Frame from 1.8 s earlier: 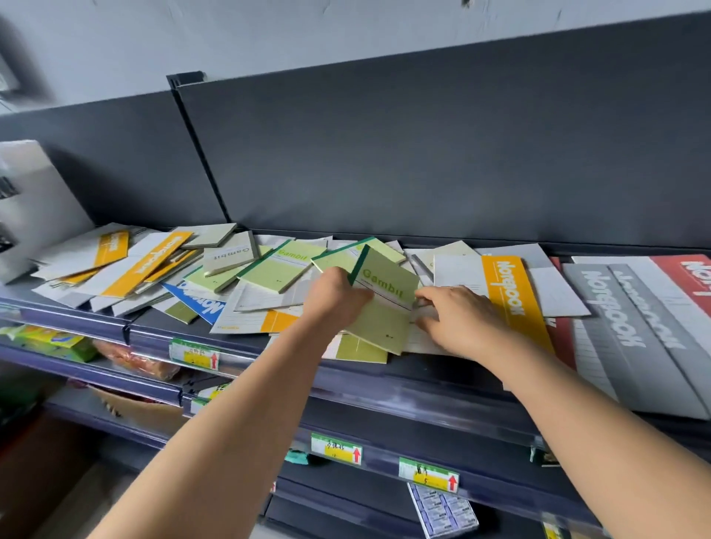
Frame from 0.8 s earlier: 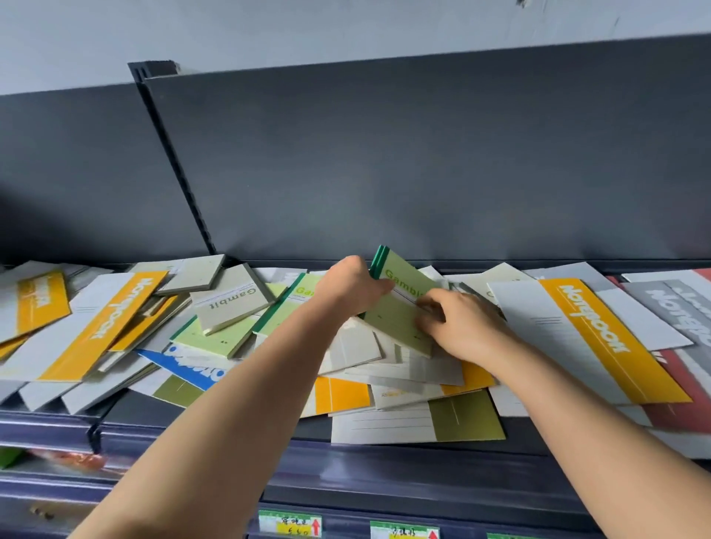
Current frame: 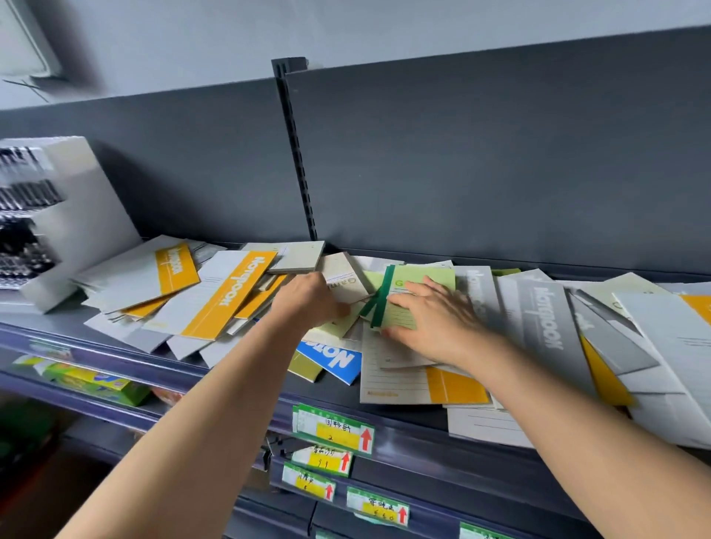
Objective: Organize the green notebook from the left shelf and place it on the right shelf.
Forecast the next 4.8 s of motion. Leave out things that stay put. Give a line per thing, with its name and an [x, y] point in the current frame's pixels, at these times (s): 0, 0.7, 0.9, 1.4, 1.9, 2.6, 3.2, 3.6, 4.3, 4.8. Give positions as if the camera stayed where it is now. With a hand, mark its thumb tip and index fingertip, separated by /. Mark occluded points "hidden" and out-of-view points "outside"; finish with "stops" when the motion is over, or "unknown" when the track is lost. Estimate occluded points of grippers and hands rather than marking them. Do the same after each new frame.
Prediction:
stack of green Gambit notebooks: [413, 291] [411, 303] [411, 303] [411, 303] [414, 298] [446, 306] [411, 303] [410, 304] [538, 302] hidden
green Gambit notebook: [339, 322] [339, 322] [339, 322] [339, 322] [354, 286] [404, 290] hidden hidden hidden hidden
small white Gambit notebook stack: [342, 278] [412, 208] [470, 221] [587, 336] [595, 341] stops
left hand: [345, 305]/[320, 291] [401, 217]/[386, 234] [460, 201]/[473, 220] [518, 290]/[512, 281] [361, 307]/[330, 306] [377, 269]/[372, 281] [383, 278]/[378, 288] [401, 278]/[378, 286] [512, 270]/[516, 282] unknown
right hand: [380, 324]/[383, 289] [377, 289]/[398, 235] [490, 252]/[489, 231] [617, 313]/[622, 287] [434, 307]/[434, 285] [457, 282]/[460, 276] [425, 315]/[443, 298] [426, 316]/[444, 295] [561, 321]/[567, 292] unknown

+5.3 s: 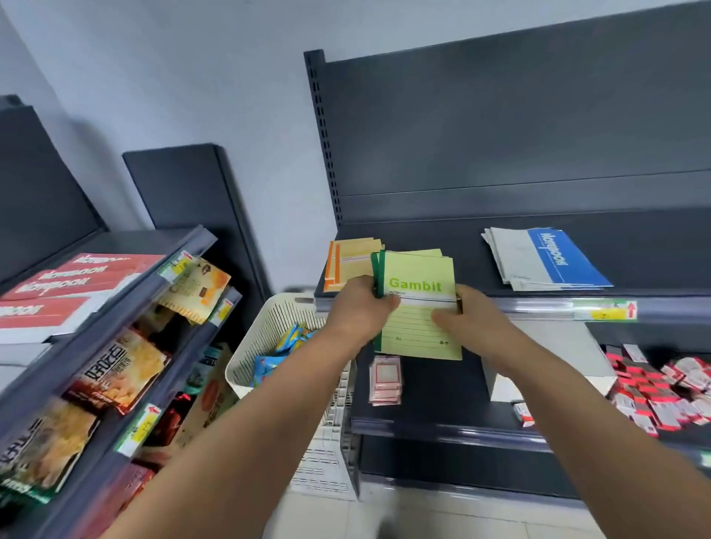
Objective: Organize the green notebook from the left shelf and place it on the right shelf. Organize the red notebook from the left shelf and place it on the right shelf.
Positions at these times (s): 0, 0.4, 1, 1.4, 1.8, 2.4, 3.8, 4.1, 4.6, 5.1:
stack of green Gambit notebooks: [419, 303] [426, 253] [419, 262] [427, 259] stops
stack of red notebooks: [69, 287] [69, 287] [69, 287] [69, 287] [69, 287] [69, 287] [112, 319] [120, 320] [119, 333] [112, 335]
left hand: [395, 294]/[395, 290] [410, 243]/[401, 244] [399, 250]/[394, 245] [337, 268]/[327, 267] [182, 333]/[171, 333] outside [76, 293]/[50, 291] [79, 292]/[42, 294] [61, 293]/[32, 303] [43, 293]/[38, 293]
right hand: [436, 312]/[429, 297] [436, 258]/[437, 250] [426, 257]/[430, 251] [365, 258]/[364, 256] [221, 309]/[216, 302] [30, 363]/[20, 353] [93, 261]/[105, 255] [111, 255]/[132, 245] [99, 263]/[116, 265] [92, 279]/[109, 273]

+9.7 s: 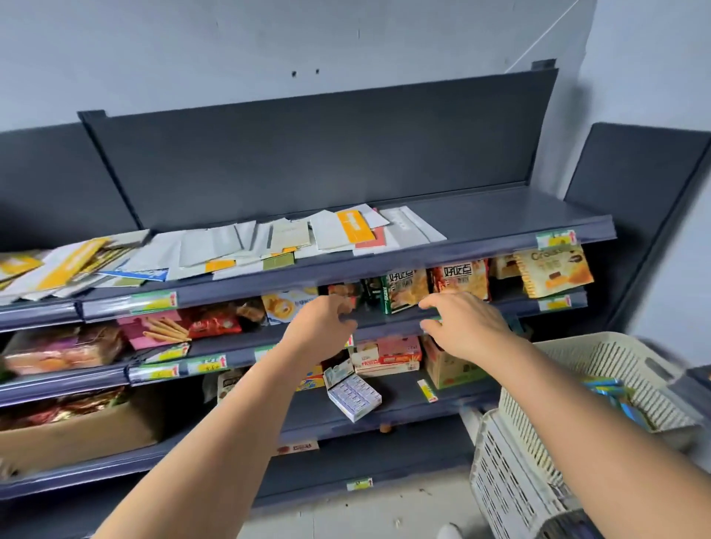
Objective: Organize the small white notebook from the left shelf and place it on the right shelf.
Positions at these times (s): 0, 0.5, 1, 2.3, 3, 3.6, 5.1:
small white Gambit notebook stack: [289, 233] [289, 233] [289, 233] [303, 228] [290, 229] [321, 216] [222, 232]
small white Gambit notebook: hidden hidden hidden [327, 220] [327, 224] [345, 223] hidden
large yellow and white notebook: [342, 228] [342, 228] [348, 228] [383, 223] [392, 224] [392, 224] hidden
left hand: [351, 319]/[350, 313] [348, 237]/[332, 231] [348, 236]/[320, 229] [300, 220]/[292, 225] [275, 224]/[271, 232] [311, 215]/[304, 219] [175, 246]/[174, 244]
right hand: [419, 314]/[416, 295] [403, 227]/[399, 220] [374, 225]/[373, 217] [367, 214]/[362, 210] [334, 222]/[344, 206] [341, 219]/[340, 208] [239, 230]/[225, 223]

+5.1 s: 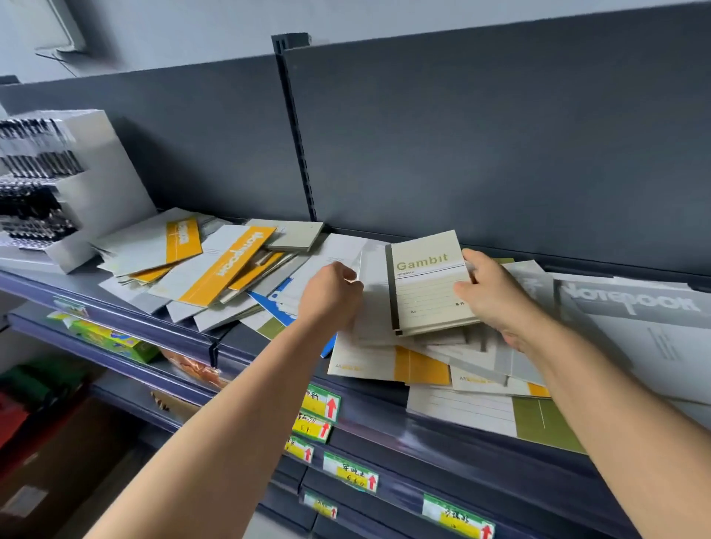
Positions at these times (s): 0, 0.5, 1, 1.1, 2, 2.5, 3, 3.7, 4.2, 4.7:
small white Gambit notebook stack: [431, 282] [377, 258] [371, 259] [376, 261] [354, 254] [329, 235] [337, 243] [323, 240] [323, 255] [307, 249]
small white Gambit notebook: [291, 235] [291, 235] [322, 212] [346, 231] hidden hidden hidden hidden hidden hidden
small white Gambit notebook: hidden hidden [264, 227] [264, 227] [264, 227] [264, 227] [290, 244] [284, 243] [280, 223] [329, 249]
large yellow and white notebook: [213, 263] [213, 263] [213, 263] [213, 263] [220, 253] [253, 271] [317, 298] stops
left hand: [352, 281]/[351, 271] [299, 249]/[289, 232] [316, 215]/[323, 213] [334, 230]/[346, 222] [257, 260]/[224, 255] [253, 267]/[228, 260] [253, 238]/[240, 236] [271, 251]/[246, 233] [240, 223]/[246, 217] [294, 245]/[286, 246]
right hand: [462, 287]/[439, 264] [397, 254]/[385, 249] [392, 260]/[375, 253] [399, 248]/[380, 245] [363, 254]/[366, 240] [339, 234]/[336, 221] [344, 239]/[349, 227] [333, 239]/[337, 226] [331, 250]/[336, 245] [315, 261]/[328, 239]

